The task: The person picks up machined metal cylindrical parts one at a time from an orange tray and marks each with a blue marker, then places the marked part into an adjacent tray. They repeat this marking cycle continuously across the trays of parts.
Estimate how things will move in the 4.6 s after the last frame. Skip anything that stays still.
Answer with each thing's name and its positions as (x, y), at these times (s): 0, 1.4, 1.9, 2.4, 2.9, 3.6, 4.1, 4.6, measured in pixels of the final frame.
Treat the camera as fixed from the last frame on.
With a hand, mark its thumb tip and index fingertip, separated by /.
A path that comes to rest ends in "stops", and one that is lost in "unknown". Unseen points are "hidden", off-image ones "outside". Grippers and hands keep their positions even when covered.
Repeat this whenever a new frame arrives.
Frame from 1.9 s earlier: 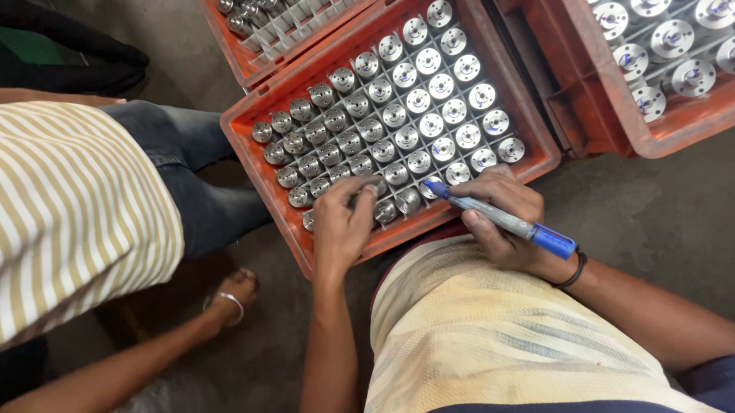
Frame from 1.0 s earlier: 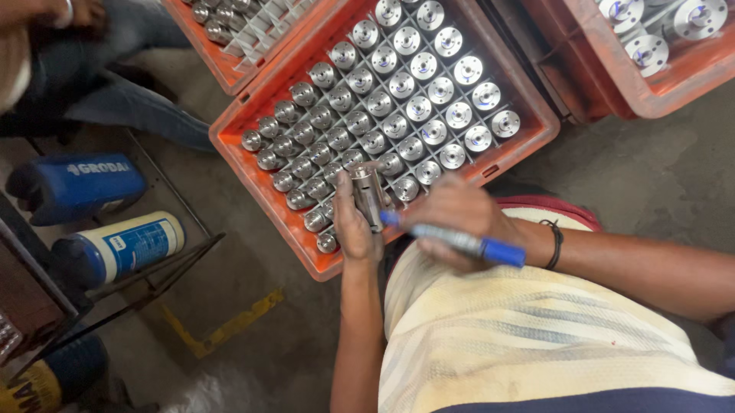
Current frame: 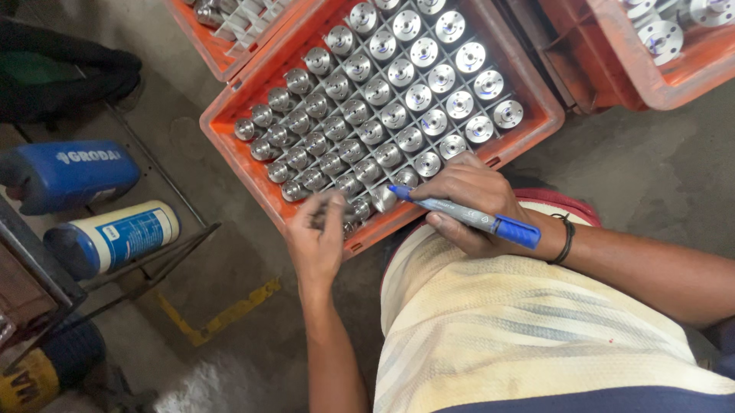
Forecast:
blue marker: (465, 215) (433, 237) (438, 220) (441, 219) (416, 247) (422, 232) (426, 227) (407, 268)
machined metal cylinder: (330, 210) (347, 212) (329, 201) stops
machined metal cylinder: hidden hidden (338, 227) (282, 261) (330, 223) (336, 227) stops
machined metal cylinder: (321, 236) (321, 236) (321, 236) (321, 236) (321, 237) (320, 238) (291, 258) (337, 218)
left hand: (338, 197)/(338, 193) (340, 191)/(341, 181) (350, 228)/(330, 229) (252, 255)/(268, 222) (302, 204)/(323, 188) (314, 233)/(308, 225) (302, 262)/(268, 247) (312, 205)/(328, 186)
right hand: (434, 215)/(418, 194) (402, 244)/(389, 228) (406, 223)/(389, 205) (407, 225)/(392, 205) (382, 263)/(367, 248) (392, 238)/(375, 220) (395, 231)/(380, 212) (381, 264)/(363, 250)

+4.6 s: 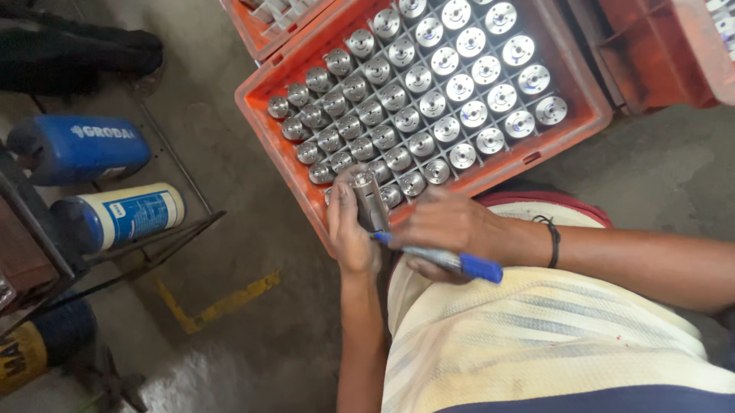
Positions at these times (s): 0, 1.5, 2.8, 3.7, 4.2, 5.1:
blue marker: (439, 256) (460, 215) (460, 214) (448, 215) (451, 224) (457, 227)
machined metal cylinder: (370, 200) (348, 217) stops
machined metal cylinder: hidden (334, 197) (315, 178) (334, 197) stops
machined metal cylinder: (362, 149) (362, 149) (362, 149) hidden hidden (336, 163)
left hand: (343, 185)/(360, 169) (336, 184)/(306, 174) (328, 173)/(296, 166) (346, 167)/(358, 151) (356, 174)/(363, 161) (308, 160)/(331, 140)
right hand: (411, 250)/(396, 233) (424, 214)/(414, 196) (431, 218)/(415, 197) (417, 222)/(401, 204) (423, 229)/(409, 210) (434, 222)/(417, 202)

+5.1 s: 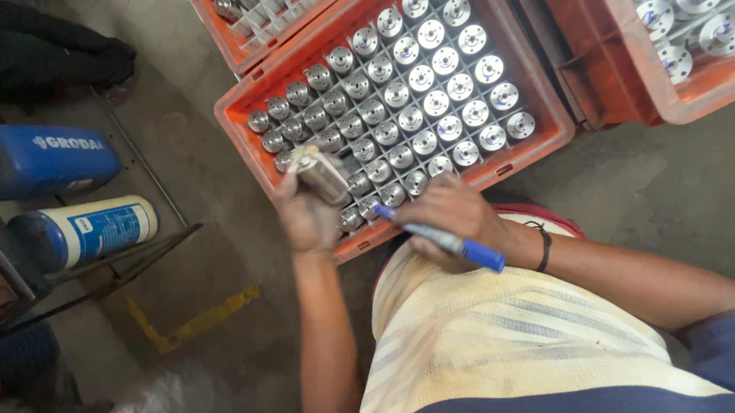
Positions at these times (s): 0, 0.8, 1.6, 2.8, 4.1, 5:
blue marker: (440, 237) (444, 229) (449, 233) (479, 199) (481, 206) (512, 183)
machined metal cylinder: (320, 176) (353, 188) hidden hidden hidden hidden
machined metal cylinder: (364, 149) (364, 149) (343, 165) (366, 149) hidden hidden
machined metal cylinder: (386, 133) (386, 133) (386, 133) (386, 133) (395, 159) hidden
machined metal cylinder: (410, 118) (410, 118) (410, 118) (410, 118) (410, 118) (382, 116)
left hand: (293, 173)/(315, 153) (347, 166)/(347, 164) (316, 157)/(337, 139) (388, 149)/(361, 136) (380, 131)/(389, 130) (356, 102)/(379, 90)
right hand: (418, 233)/(402, 213) (418, 234)/(404, 214) (424, 229)/(412, 208) (451, 199)/(438, 176) (455, 208)/(441, 190) (481, 174)/(471, 161)

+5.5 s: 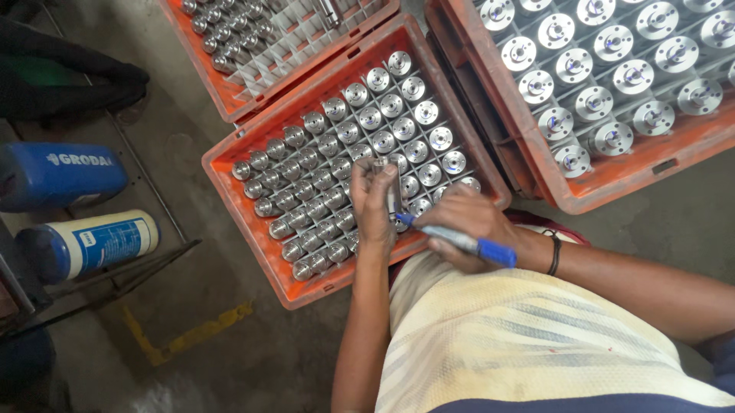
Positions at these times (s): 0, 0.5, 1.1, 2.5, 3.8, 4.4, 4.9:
blue marker: (457, 239) (483, 202) (476, 173) (472, 184) (481, 187) (455, 206) (461, 205)
machined metal cylinder: (390, 193) (371, 181) hidden hidden hidden hidden hidden
machined metal cylinder: (384, 142) (384, 142) hidden hidden hidden (361, 152) (386, 165)
left hand: (386, 160)/(384, 153) (380, 182)/(363, 166) (409, 167)/(384, 155) (348, 137)/(378, 123) (405, 162)/(381, 145) (326, 120)/(360, 108) (385, 135)/(378, 127)
right hand: (435, 231)/(425, 216) (452, 203)/(443, 183) (453, 175)/(438, 157) (447, 190)/(437, 174) (454, 187)/(444, 171) (430, 203)/(420, 185) (431, 208)/(423, 191)

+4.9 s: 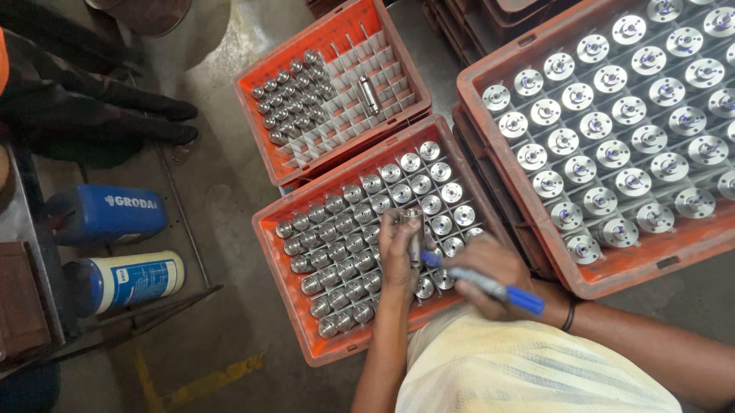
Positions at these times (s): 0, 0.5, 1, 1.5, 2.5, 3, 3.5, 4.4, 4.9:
blue marker: (483, 282) (490, 270) (489, 265) (473, 270) (481, 269) (489, 264) (494, 248) (474, 210) (466, 211)
machined metal cylinder: (413, 237) (408, 223) (413, 214) (413, 214) (413, 214) (413, 214) hidden hidden hidden
machined metal cylinder: (401, 193) (401, 193) (401, 193) (407, 229) (403, 185) (395, 190) hidden hidden hidden
machined metal cylinder: (390, 173) (390, 173) (390, 173) (390, 173) (390, 173) (390, 173) (390, 173) (368, 203) (402, 208)
left hand: (415, 212)/(408, 203) (422, 234)/(396, 207) (417, 199)/(389, 190) (386, 206)/(413, 203) (408, 201)/(374, 181) (411, 181)/(395, 177) (410, 167)/(373, 155) (345, 160)/(372, 148) (373, 165)/(408, 161)
right hand: (455, 283)/(448, 266) (463, 269)/(456, 252) (463, 265)/(456, 247) (448, 273)/(437, 254) (453, 269)/(444, 248) (459, 264)/(451, 247) (464, 244)/(454, 230) (464, 204)/(456, 195) (451, 200)/(447, 192)

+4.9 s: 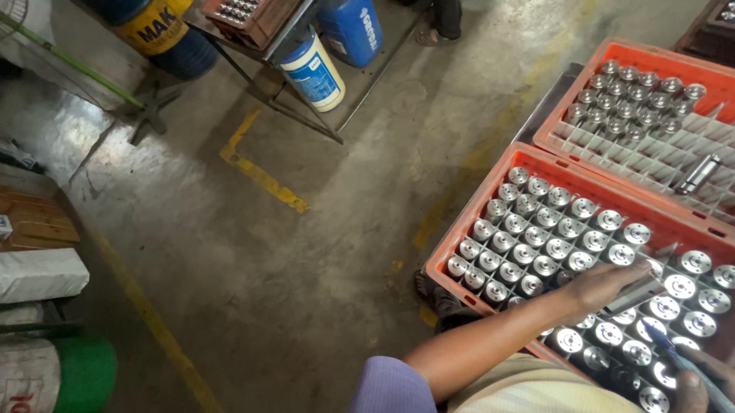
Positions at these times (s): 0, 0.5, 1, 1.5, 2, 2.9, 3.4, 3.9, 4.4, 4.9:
blue marker: (687, 367) (689, 358) outside outside outside (636, 404) (641, 409) (639, 406) (605, 389) (598, 389)
machined metal cylinder: (635, 294) (638, 296) (612, 290) (586, 305) (578, 316) (587, 304) (614, 256) (632, 256) stops
machined metal cylinder: (636, 234) (636, 234) (636, 234) (636, 234) (636, 234) (636, 234) (623, 240) (611, 245) (587, 254) (587, 303)
left hand: (681, 245)/(701, 277) (696, 237)/(719, 272) (649, 255)/(652, 261) (607, 270)/(619, 285) (602, 292)/(617, 310) (610, 274)/(629, 293) (646, 271)/(632, 256) (610, 265)/(605, 227) (585, 222)/(605, 239) (601, 287)/(603, 282)
right hand: (694, 346)/(687, 334) (680, 325)/(672, 315) (641, 394)/(635, 371) (637, 408)/(634, 389) outside/(621, 400) (613, 376)/(628, 358) (622, 379)/(633, 362) (619, 376)/(628, 361) (587, 365)/(604, 347) (579, 360)/(590, 344)

